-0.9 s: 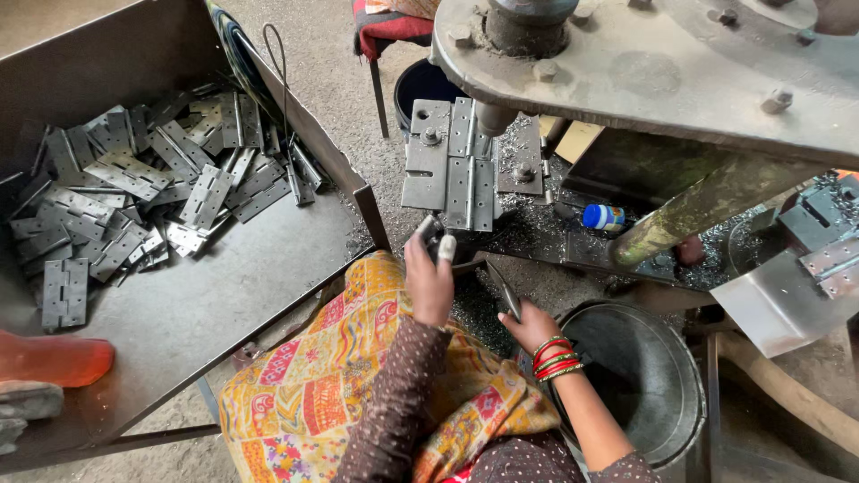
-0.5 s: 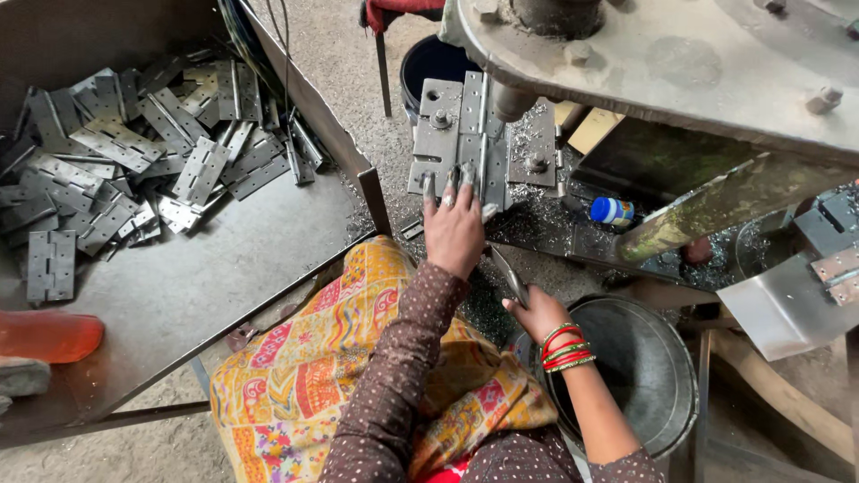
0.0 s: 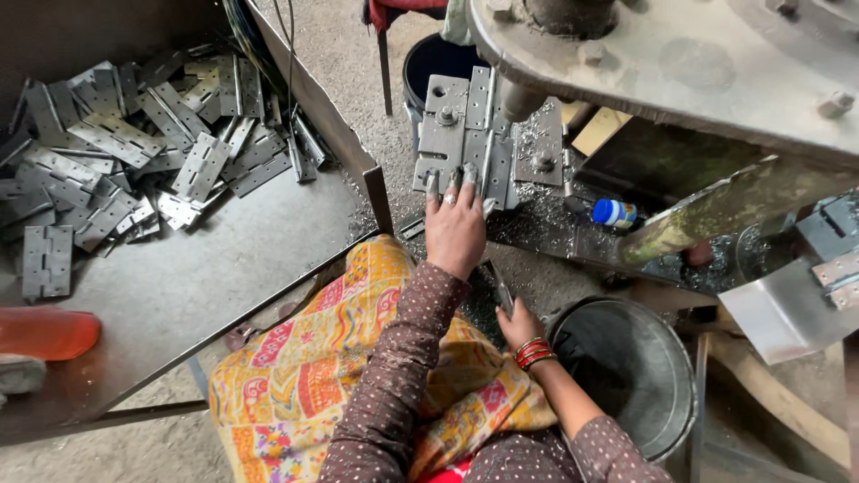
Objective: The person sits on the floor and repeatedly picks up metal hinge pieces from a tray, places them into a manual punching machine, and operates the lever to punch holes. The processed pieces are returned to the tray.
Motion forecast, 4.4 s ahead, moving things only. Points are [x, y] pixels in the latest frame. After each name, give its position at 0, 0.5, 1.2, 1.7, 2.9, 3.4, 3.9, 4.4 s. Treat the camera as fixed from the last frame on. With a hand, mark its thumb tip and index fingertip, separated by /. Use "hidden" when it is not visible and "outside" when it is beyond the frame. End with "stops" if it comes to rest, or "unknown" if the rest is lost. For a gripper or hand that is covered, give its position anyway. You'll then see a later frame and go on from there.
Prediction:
steel hinge: [487, 165] [484, 145] [487, 127] [492, 119] [494, 170] [466, 180] [484, 159] [482, 156]
metal machine lever handle: [502, 293] [502, 293] [503, 292] [511, 298] [520, 284] [520, 282] [518, 282] [503, 289]
left hand: [474, 212]/[472, 200] [478, 190]/[474, 178] [479, 173]/[478, 163] [482, 155]/[482, 153] [492, 193]/[492, 182] [447, 188]/[425, 161] [484, 192]/[477, 179] [476, 202]/[470, 189]
right hand: [497, 308]/[512, 308] [501, 306]/[516, 304] [495, 308]/[510, 310] [506, 313]/[523, 315] [515, 298]/[529, 291] [512, 299]/[533, 285] [513, 299]/[533, 288] [496, 304]/[511, 298]

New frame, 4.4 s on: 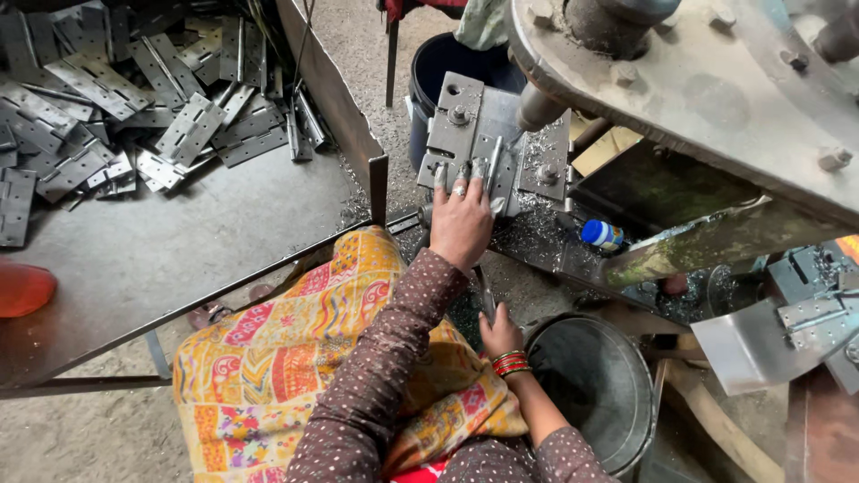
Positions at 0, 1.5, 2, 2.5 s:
steel hinge: [494, 165] [502, 140] [505, 123] [502, 130]
metal machine lever handle: [486, 298] [496, 299] [485, 303] [506, 284]
left hand: [480, 209]/[475, 196] [488, 182]/[486, 168] [486, 167]/[482, 165] [336, 286]/[324, 268]
right hand: [477, 312]/[492, 308] [486, 318]/[503, 320] [478, 320]/[492, 320] [504, 312]/[526, 305]

